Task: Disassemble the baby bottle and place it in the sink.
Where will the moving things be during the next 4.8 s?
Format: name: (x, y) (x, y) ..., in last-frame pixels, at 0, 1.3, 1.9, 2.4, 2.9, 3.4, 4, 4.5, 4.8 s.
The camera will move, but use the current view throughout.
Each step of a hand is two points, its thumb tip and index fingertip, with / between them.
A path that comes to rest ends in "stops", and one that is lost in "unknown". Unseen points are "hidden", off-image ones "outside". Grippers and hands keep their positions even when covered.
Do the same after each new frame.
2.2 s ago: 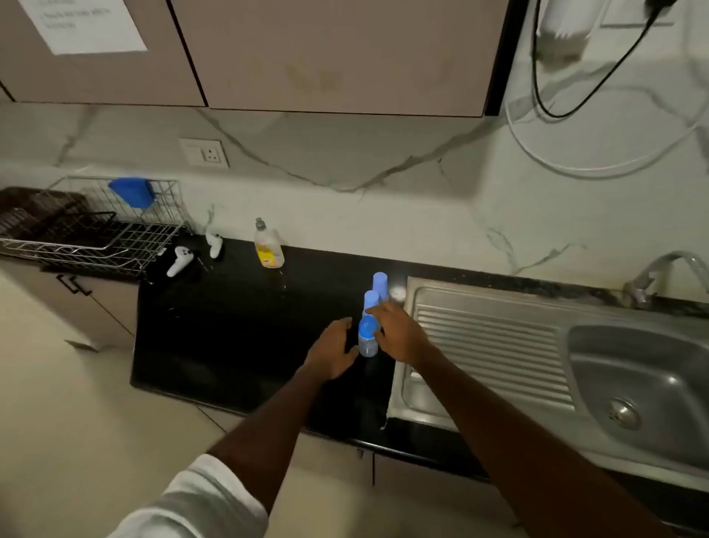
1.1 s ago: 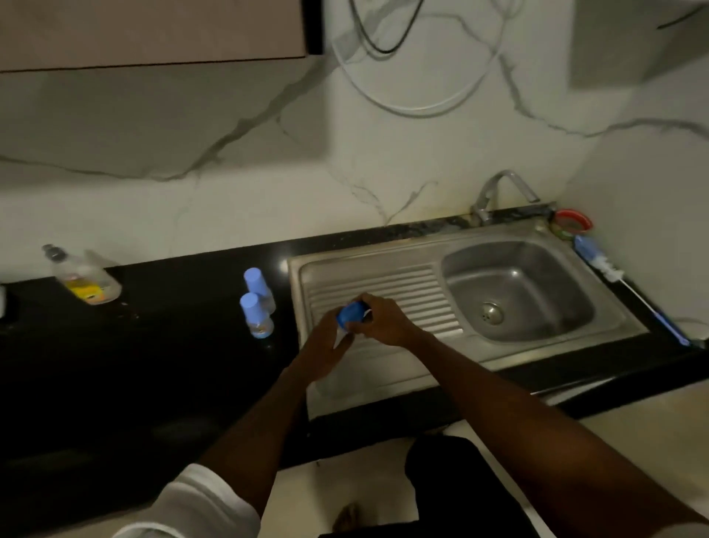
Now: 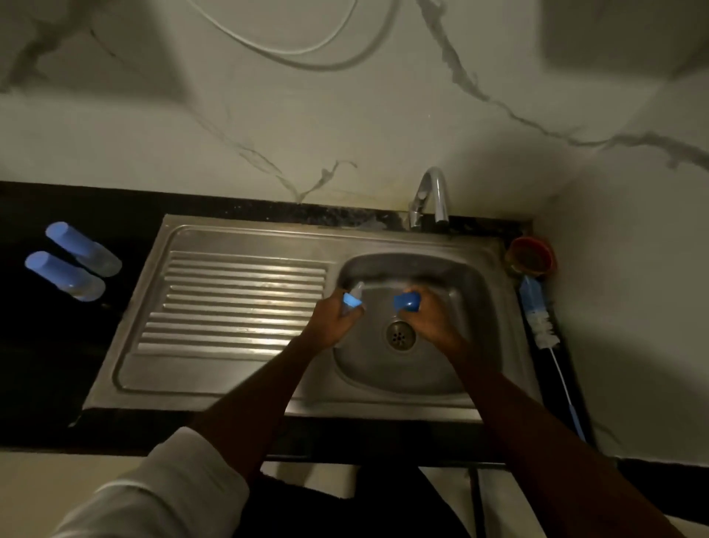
clear baby bottle body: hidden (426, 368) (430, 369) (434, 368) (430, 381) (441, 385) (445, 430) stops
dark blue dome cap: (407, 302) (399, 344) stops
sky blue screw ring: (351, 301) (408, 316) (413, 318) (416, 319) (404, 318) (399, 324) (411, 307) stops
left hand: (362, 308)/(350, 301) (419, 322)/(405, 315) (419, 314)/(409, 321) (416, 330)/(423, 306) (407, 300)/(400, 325) (408, 318)/(397, 324) (414, 319)/(411, 298) (417, 313)/(410, 300) (417, 311)/(411, 301)
right hand: (401, 315)/(407, 298) (405, 343)/(411, 315) (412, 342)/(415, 331) (413, 333)/(415, 321) (404, 334)/(408, 314) (424, 356)/(420, 331) (413, 311)/(412, 302) stops

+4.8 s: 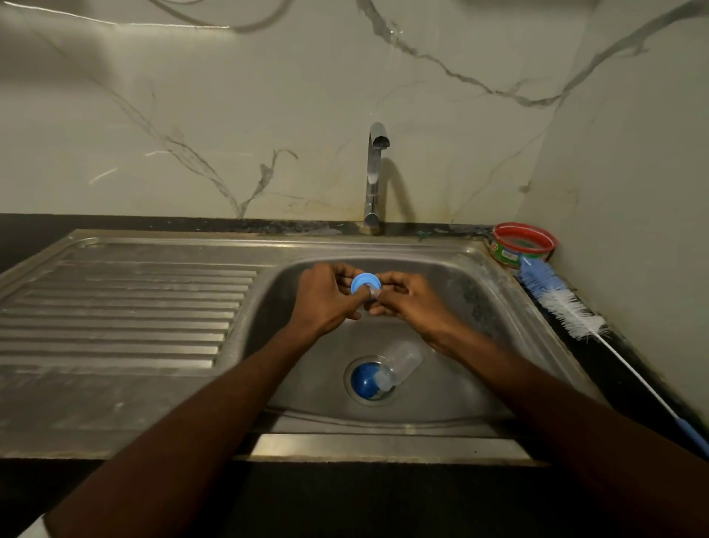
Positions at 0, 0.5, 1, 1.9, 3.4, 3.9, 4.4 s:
sky blue screw ring: (366, 285) (367, 289) (378, 295) (404, 372) hidden hidden hidden
clear silicone nipple: (369, 294) hidden hidden (350, 346) hidden hidden hidden
periwinkle screw ring: hidden hidden hidden hidden hidden outside (0, 234)
left hand: (374, 288)/(365, 278) (368, 290)/(365, 280) (369, 289)/(375, 280) (345, 337)/(352, 331) outside outside (4, 246)/(12, 249)
right hand: (372, 289)/(369, 279) (366, 293)/(370, 286) (381, 292)/(382, 285) (406, 372)/(403, 367) (214, 285)/(215, 282) outside/(12, 281) (8, 223)/(48, 233)

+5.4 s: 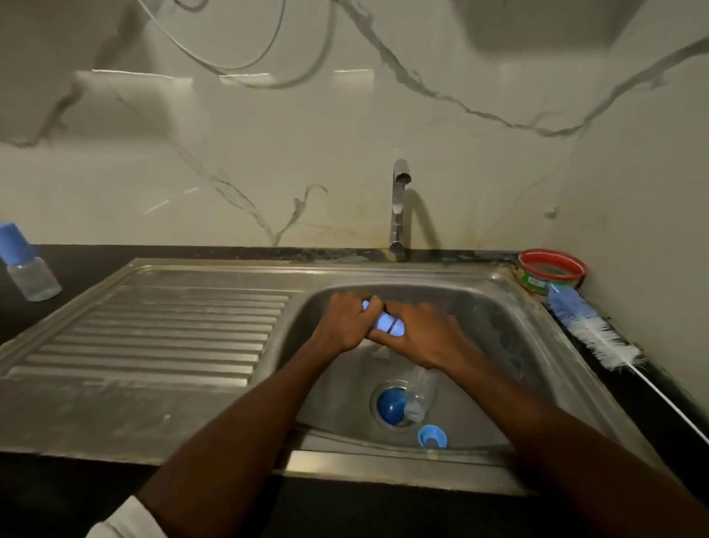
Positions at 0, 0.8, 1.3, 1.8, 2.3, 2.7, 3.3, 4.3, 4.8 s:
clear baby bottle body: hidden (408, 333) (404, 333) (392, 339) (407, 330) (427, 374) (442, 383) stops
tall periwinkle bottle cap: (379, 318) (361, 393) stops
periwinkle screw ring: (397, 327) (407, 335) (400, 327) (384, 338) (400, 323) (375, 315) (398, 303) (388, 306) (398, 308)
clear silicone nipple: hidden (390, 328) (388, 324) (385, 319) (383, 315) (362, 313) (398, 307) (397, 312) (397, 314)
left hand: (378, 300)/(370, 317) (395, 334)/(400, 308) (398, 310)/(394, 321) (389, 302)/(378, 338) (394, 317)/(388, 322) (379, 314)/(370, 322) (390, 314)/(390, 292) (391, 308)/(380, 305) (393, 313)/(393, 297)
right hand: (369, 323)/(375, 311) (399, 353)/(407, 330) (401, 354)/(401, 342) (398, 362)/(395, 330) (400, 351)/(402, 318) (438, 401)/(426, 366) (400, 306)/(400, 303) (390, 310)/(390, 300) (393, 312)/(400, 304)

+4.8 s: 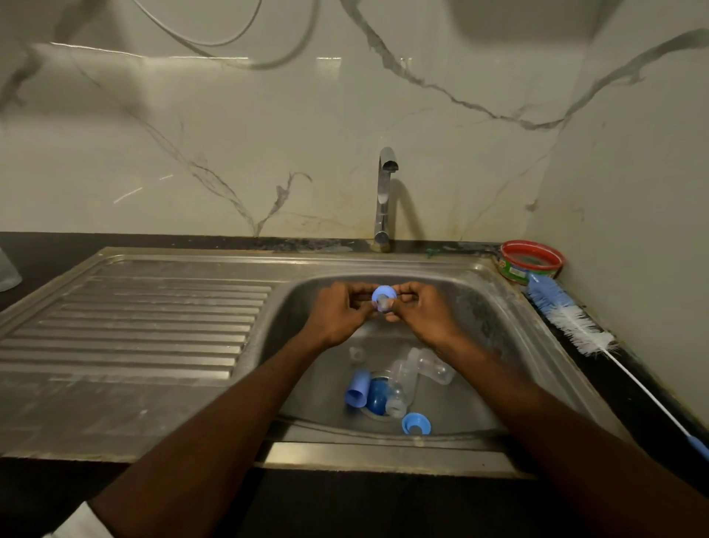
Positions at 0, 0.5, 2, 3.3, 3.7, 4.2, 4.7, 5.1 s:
periwinkle screw ring: (384, 297) (389, 296) (389, 301) (395, 304) (394, 331) (391, 365) (383, 421) (383, 421)
clear silicone nipple: (383, 304) hidden hidden (384, 306) (348, 322) hidden hidden hidden
left hand: (379, 302)/(379, 287) (385, 301)/(381, 288) (391, 308)/(384, 294) (383, 297)/(387, 297) (353, 327)/(350, 315) (346, 348)/(349, 344) (349, 317)/(349, 311) (221, 285)/(209, 252)
right hand: (379, 302)/(386, 294) (384, 299)/(392, 296) (387, 303)/(386, 299) (395, 303)/(389, 293) (393, 331)/(393, 330) (387, 364)/(390, 359) (383, 336)/(382, 327) (239, 290)/(250, 257)

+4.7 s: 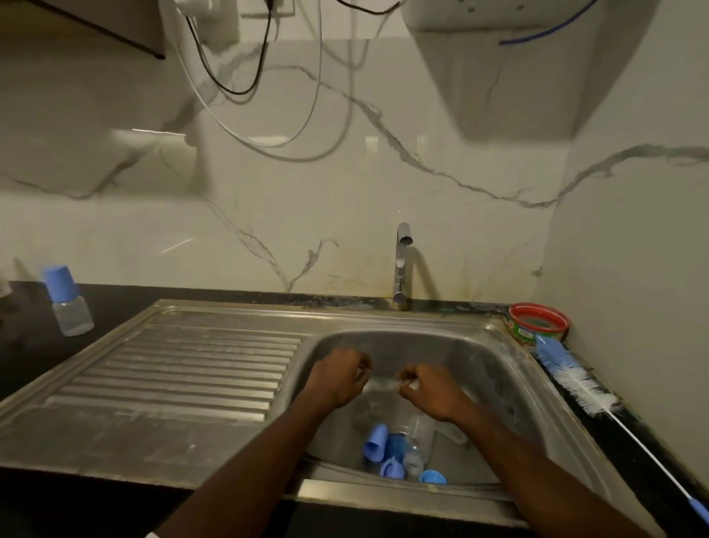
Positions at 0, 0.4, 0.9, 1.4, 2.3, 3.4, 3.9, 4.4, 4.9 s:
clear baby bottle body: (73, 316) (73, 316) (73, 316) (82, 318) hidden (402, 374) (400, 384) (406, 376) (402, 386)
tall periwinkle bottle cap: (59, 282) (59, 282) (59, 282) (52, 278) (317, 296) (408, 412) stops
periwinkle screw ring: (65, 296) (65, 296) (65, 296) (67, 295) (317, 317) (393, 359) (395, 361) (396, 363) (366, 361)
left hand: (368, 368)/(369, 363) (262, 335)/(253, 307) (44, 318)/(21, 304) (66, 294)/(65, 296) (324, 319)/(319, 313) (397, 357)/(393, 336) (394, 351)/(384, 369) (397, 365)/(390, 349) (372, 342)/(364, 368)
right hand: (399, 388)/(398, 379) (278, 340)/(287, 312) (77, 311)/(108, 288) (68, 296)/(79, 285) (316, 299)/(324, 314) (389, 395)/(394, 380) (389, 411)/(397, 404) (396, 394)/(405, 372) (402, 408)/(400, 372)

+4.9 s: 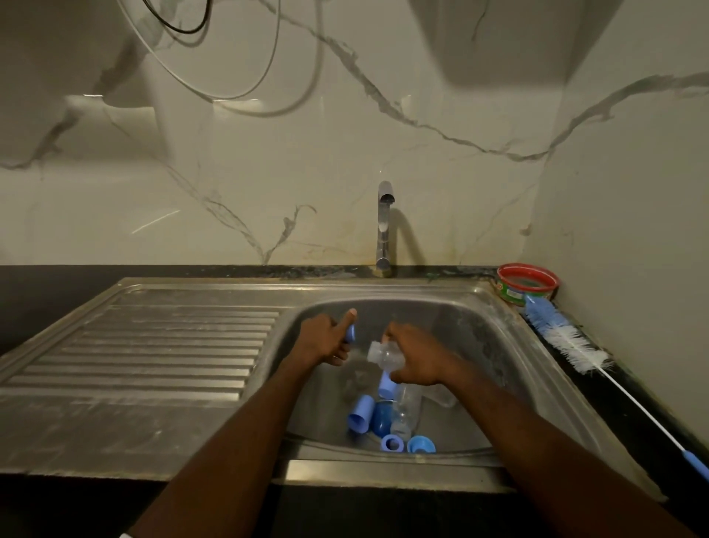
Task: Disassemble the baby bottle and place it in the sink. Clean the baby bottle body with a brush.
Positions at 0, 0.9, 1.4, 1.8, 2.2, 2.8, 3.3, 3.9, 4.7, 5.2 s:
clear baby bottle body: (388, 356) (369, 424) stops
periwinkle screw ring: (350, 333) (380, 320) (373, 315) (380, 313) (384, 319) (390, 327) (401, 354) (389, 370) (371, 394) (371, 394)
clear silicone nipple: (371, 327) (381, 324) (374, 321) (373, 321) (373, 320) (371, 319) (361, 343) hidden hidden hidden
chrome tap lever: (383, 233) (383, 233) (383, 233) (383, 233) (383, 233) (383, 233) (383, 233) (383, 233) (385, 234) (369, 263)
left hand: (355, 312)/(348, 340) (372, 319)/(374, 308) (375, 319)/(369, 310) (375, 317)/(377, 306) (380, 319)/(388, 307) (374, 314)/(376, 303) (364, 341)/(365, 328) (380, 355)/(368, 358) (379, 280)/(383, 252) (370, 316)/(365, 287)
right hand: (389, 378)/(385, 342) (377, 322)/(380, 316) (373, 320)/(376, 310) (373, 319)/(383, 312) (377, 321)/(386, 317) (390, 327)/(386, 319) (402, 357)/(397, 354) (391, 354)/(403, 361) (404, 351)/(412, 361) (437, 351)/(435, 347)

